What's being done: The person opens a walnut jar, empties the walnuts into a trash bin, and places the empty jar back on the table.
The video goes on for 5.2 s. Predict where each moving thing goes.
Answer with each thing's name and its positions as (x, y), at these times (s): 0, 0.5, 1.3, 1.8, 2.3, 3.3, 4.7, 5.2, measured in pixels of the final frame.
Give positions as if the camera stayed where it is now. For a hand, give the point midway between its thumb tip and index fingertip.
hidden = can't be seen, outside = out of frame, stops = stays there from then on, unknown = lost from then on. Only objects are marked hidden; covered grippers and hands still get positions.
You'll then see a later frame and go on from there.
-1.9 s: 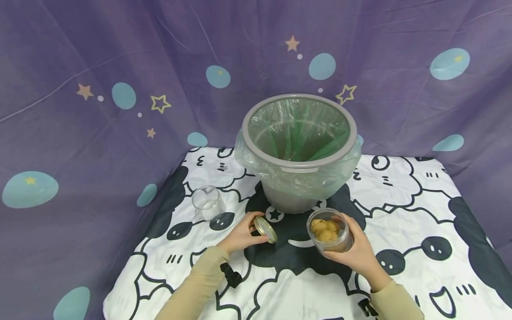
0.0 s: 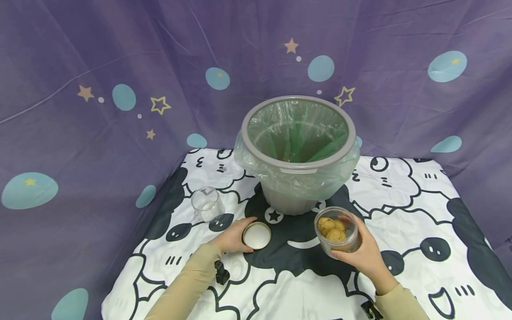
wide clear plastic jar: (337, 231) (338, 231) (344, 233) (348, 234) (349, 235) (359, 226) (392, 147) (383, 130)
bunch of brown walnuts: (332, 229) (333, 230) (339, 231) (343, 232) (345, 232) (354, 222) (386, 146) (378, 133)
left hand: (250, 234) (250, 232) (235, 206) (225, 179) (241, 159) (262, 160) (262, 160) unknown
right hand: (330, 231) (330, 232) (337, 233) (341, 234) (343, 235) (353, 224) (385, 148) (376, 133)

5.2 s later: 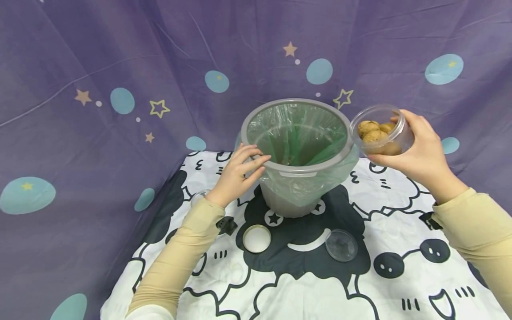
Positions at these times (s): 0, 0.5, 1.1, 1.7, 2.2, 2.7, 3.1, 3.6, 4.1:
wide clear plastic jar: (382, 132) (365, 126) (352, 123) (348, 125) (349, 126) (347, 126) stops
bunch of brown walnuts: (377, 136) (363, 132) (353, 132) (350, 136) (349, 137) (346, 138) (343, 137) (321, 149) hidden
right hand: (375, 136) (362, 130) (350, 127) (346, 125) (346, 124) (345, 123) (343, 124) stops

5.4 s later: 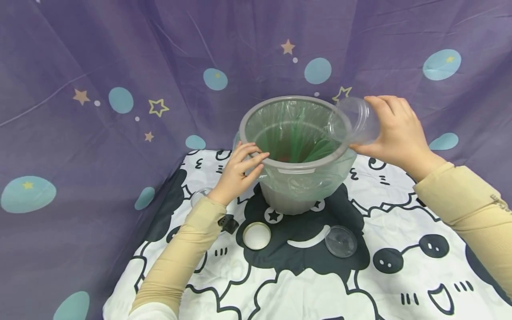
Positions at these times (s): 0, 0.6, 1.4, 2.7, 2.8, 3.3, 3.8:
wide clear plastic jar: (354, 122) (363, 126) (374, 140) (374, 168) (372, 174) (371, 186) (372, 193)
right hand: (354, 123) (358, 130) (366, 142) (369, 168) (367, 172) (368, 184) (370, 190)

